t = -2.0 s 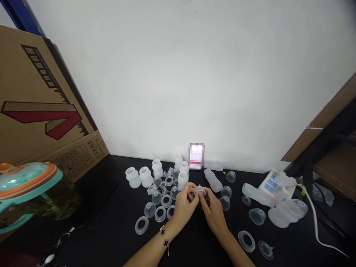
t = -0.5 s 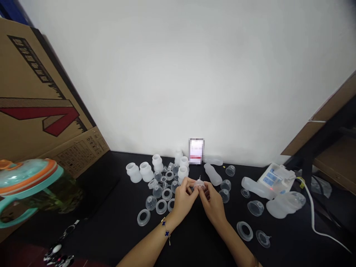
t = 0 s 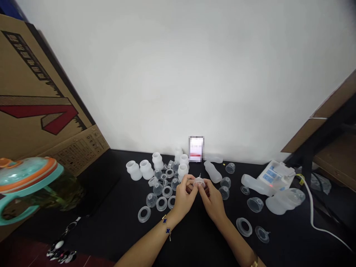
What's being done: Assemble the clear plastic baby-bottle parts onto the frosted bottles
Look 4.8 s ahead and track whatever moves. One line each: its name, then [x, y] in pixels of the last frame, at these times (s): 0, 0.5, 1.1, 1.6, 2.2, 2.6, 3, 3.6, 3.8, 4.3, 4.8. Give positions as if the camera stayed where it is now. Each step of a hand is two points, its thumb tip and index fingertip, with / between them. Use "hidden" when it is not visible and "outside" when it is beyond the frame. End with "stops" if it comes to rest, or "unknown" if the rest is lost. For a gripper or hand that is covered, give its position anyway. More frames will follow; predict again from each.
right hand: [199, 185]/[198, 183] [198, 185]/[197, 186] [198, 185]/[197, 188] [199, 185]/[197, 188] [199, 184]/[196, 187] [200, 184]/[198, 187] [199, 185]/[201, 192] [198, 185]/[199, 191] [200, 184]/[201, 179] [200, 183]/[198, 185] [203, 182]/[200, 180]

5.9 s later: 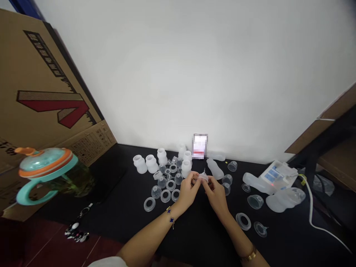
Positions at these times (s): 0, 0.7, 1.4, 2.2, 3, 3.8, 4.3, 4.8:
left hand: [201, 178]/[201, 178] [201, 180]/[202, 180] [202, 180]/[202, 183] [201, 181]/[201, 185] stops
right hand: [203, 179]/[201, 179] [204, 181]/[201, 179] [203, 180]/[205, 187] stops

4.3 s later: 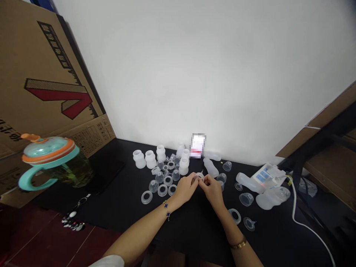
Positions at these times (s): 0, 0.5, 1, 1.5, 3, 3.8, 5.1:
left hand: [198, 178]/[197, 183] [198, 177]/[196, 184] [197, 176]/[195, 184] [197, 176]/[194, 185] [197, 175]/[200, 169] [197, 176]/[200, 178] [197, 179]/[201, 180]
right hand: [199, 177]/[204, 185] [198, 177]/[203, 185] [199, 176]/[204, 186] [200, 176]/[203, 187] [198, 178]/[196, 173] stops

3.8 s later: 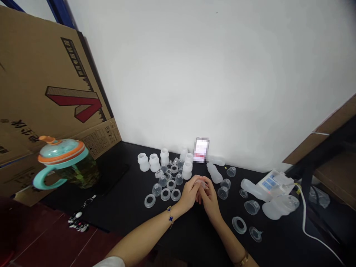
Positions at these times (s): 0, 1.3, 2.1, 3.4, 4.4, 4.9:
left hand: [200, 181]/[204, 183] [201, 183]/[205, 185] [201, 181]/[205, 186] [200, 183]/[204, 185] [198, 186]/[204, 179] [199, 183]/[201, 172]
right hand: [199, 184]/[199, 180] [204, 183]/[200, 180] [202, 182]/[200, 177] [203, 183]/[198, 177] [197, 186]/[196, 180] [197, 188]/[202, 173]

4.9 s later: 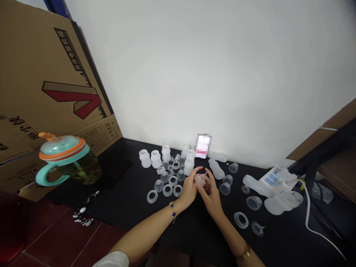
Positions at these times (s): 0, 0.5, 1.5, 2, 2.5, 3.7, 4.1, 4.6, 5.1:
clear nipple with screw collar: [201, 179] [203, 177] [216, 171] [217, 171] [215, 171] [219, 170] [215, 170] stops
frosted baby bottle: [189, 167] [189, 167] [188, 165] [191, 163] [197, 168] [205, 180] stops
left hand: [201, 179]/[203, 169] [205, 183]/[207, 192] [199, 171]/[196, 160] [195, 166]/[190, 157] [197, 167]/[197, 161] [208, 174]/[208, 177] [209, 178]/[209, 180] [210, 178]/[209, 178] [210, 181]/[208, 175]
right hand: [199, 184]/[204, 169] [200, 182]/[203, 172] [217, 173]/[217, 169] [217, 173]/[218, 168] [214, 173]/[216, 167] [219, 172]/[217, 168] [217, 172]/[214, 169] [215, 172]/[213, 168] [214, 173]/[212, 169]

